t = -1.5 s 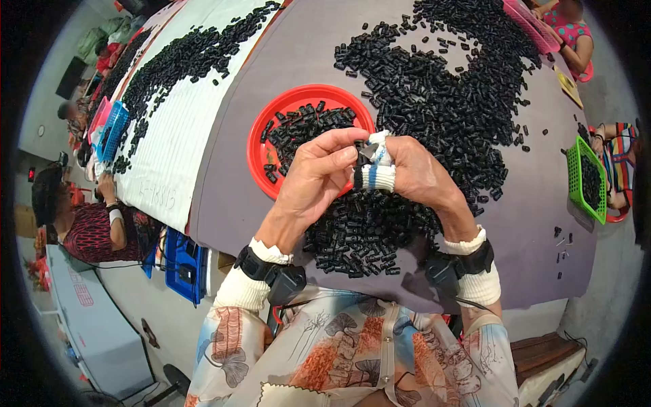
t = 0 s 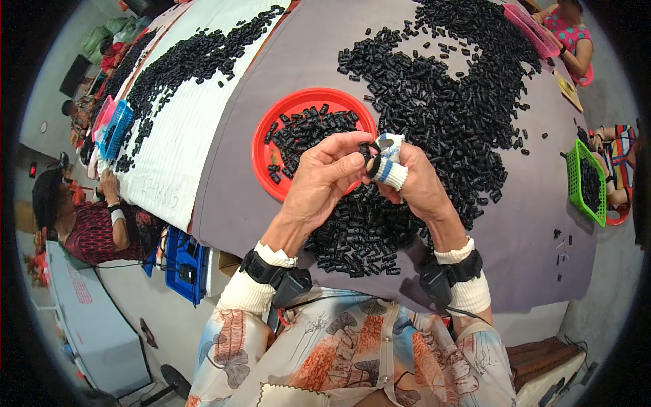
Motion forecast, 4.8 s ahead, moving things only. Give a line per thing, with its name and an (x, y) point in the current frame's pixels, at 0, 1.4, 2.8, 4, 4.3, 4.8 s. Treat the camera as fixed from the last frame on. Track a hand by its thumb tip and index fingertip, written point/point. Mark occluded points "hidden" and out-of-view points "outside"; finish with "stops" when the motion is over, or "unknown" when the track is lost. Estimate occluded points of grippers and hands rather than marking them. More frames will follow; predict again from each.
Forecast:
small metal trimming blade: (381, 143) (424, 139) (377, 133) (376, 129) (386, 122) (375, 135)
left hand: (358, 154)/(368, 136) (380, 164)/(385, 152) (351, 135)/(365, 121) (362, 132)/(369, 122) (346, 129)/(359, 116) (355, 134)/(368, 124)
right hand: (370, 160)/(366, 159) (409, 155)/(410, 157) (365, 168)/(374, 154) (367, 154)/(371, 132) (370, 150)/(379, 127) (365, 164)/(377, 159)

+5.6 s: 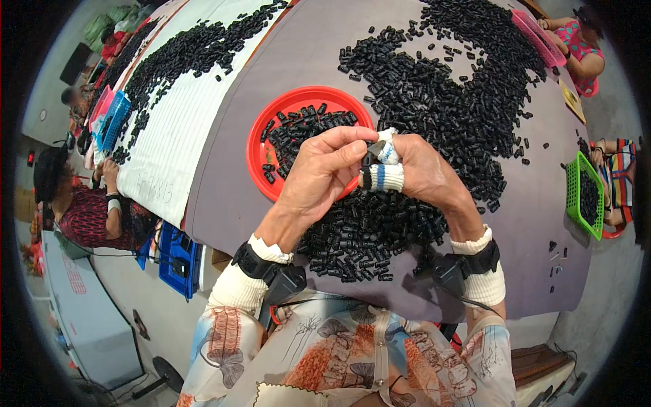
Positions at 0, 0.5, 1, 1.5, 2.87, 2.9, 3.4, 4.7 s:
small metal trimming blade: (377, 148) (377, 150) (375, 147) (375, 147) (377, 140) (377, 140) (370, 144) (421, 142)
left hand: (359, 141)/(373, 135) (362, 145)/(373, 137) (356, 138)/(366, 131) (357, 141)/(369, 134) (352, 150)/(364, 132) (350, 150)/(363, 132) (349, 150)/(362, 134) (373, 180)/(377, 169)
right hand: (361, 175)/(375, 174) (360, 177)/(372, 173) (360, 175)/(372, 171) (358, 177)/(371, 172) (360, 171)/(373, 165) (360, 170)/(373, 165) (357, 174)/(370, 170) (415, 156)/(419, 163)

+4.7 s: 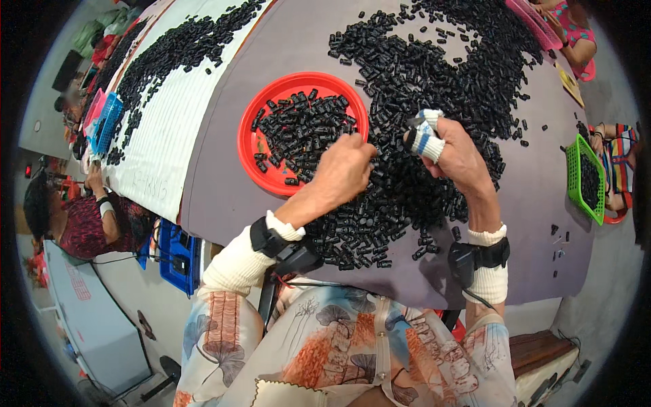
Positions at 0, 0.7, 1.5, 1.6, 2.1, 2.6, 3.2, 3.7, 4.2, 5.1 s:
small metal trimming blade: (416, 122) (402, 132) (365, 108) (365, 106) (366, 113) (361, 118) (362, 125) (367, 133) (368, 126) (370, 126)
small black plastic cylinder: hidden (386, 163) (340, 127) (339, 121) (334, 119) (349, 129) (351, 136) (355, 142) stops
left hand: (368, 165)/(371, 153) (386, 168)/(387, 158) (341, 135)/(346, 115) (336, 129)/(339, 106) (320, 113)/(337, 97) (338, 119)/(355, 104) (344, 118)/(359, 110) (352, 121)/(365, 114) (347, 123)/(362, 115) (349, 125)/(364, 117)
right hand: (409, 136)/(414, 145) (395, 146)/(401, 150) (355, 130)/(357, 138) (351, 129)/(357, 137) (344, 146)/(353, 135) (348, 153)/(367, 145) (348, 155)/(361, 151) (353, 157)/(363, 154) (352, 164)/(368, 154) (352, 163)/(368, 156)

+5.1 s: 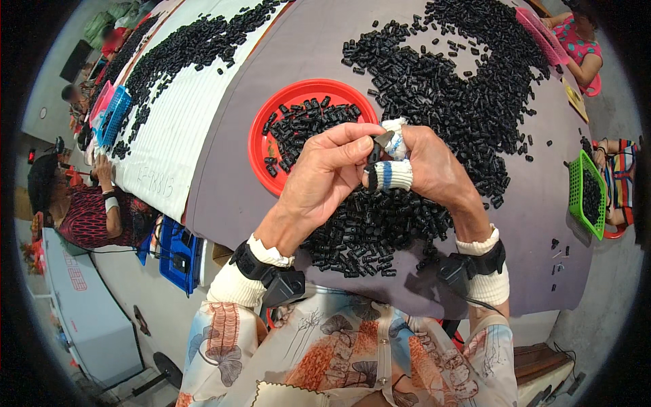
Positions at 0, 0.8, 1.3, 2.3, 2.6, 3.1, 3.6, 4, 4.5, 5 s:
small metal trimming blade: (384, 138) (383, 145) (382, 147) (387, 135) (385, 135) (377, 145) (371, 152) (375, 142) stops
small black plastic cylinder: (373, 152) (373, 156) (373, 156) (377, 145) (368, 149) (366, 157) stops
left hand: (364, 137)/(379, 129) (364, 138)/(378, 133) (365, 138)/(379, 133) (370, 145)/(380, 136) (359, 133)/(377, 131) (354, 135)/(372, 136) (355, 133)/(369, 135) (349, 131)/(368, 129) (351, 134)/(371, 132) (354, 136)/(370, 135)

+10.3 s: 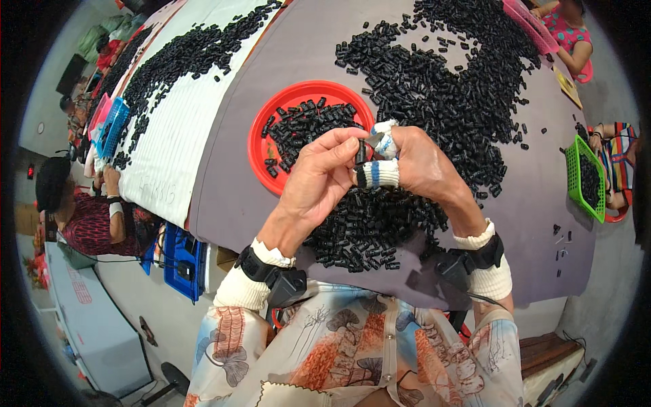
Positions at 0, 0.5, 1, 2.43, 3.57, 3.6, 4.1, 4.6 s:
small metal trimming blade: (374, 139) (375, 135) (369, 142) (370, 152) (371, 137) stops
small black plastic cylinder: (361, 152) (363, 147) (359, 155) (346, 146) (360, 148) (360, 149) stops
left hand: (350, 138)/(364, 132) (359, 142)/(367, 134) (349, 138)/(365, 134) (334, 135)/(350, 128) (354, 137)/(364, 124) (355, 138)/(365, 124) (353, 147)/(359, 130) (352, 152)/(362, 132)
right hand: (358, 178)/(371, 163) (358, 171)/(371, 161) (356, 178)/(371, 165) (358, 179)/(365, 167) (357, 165)/(361, 137) (357, 166)/(361, 137) (357, 170)/(357, 140) (355, 173)/(356, 141)

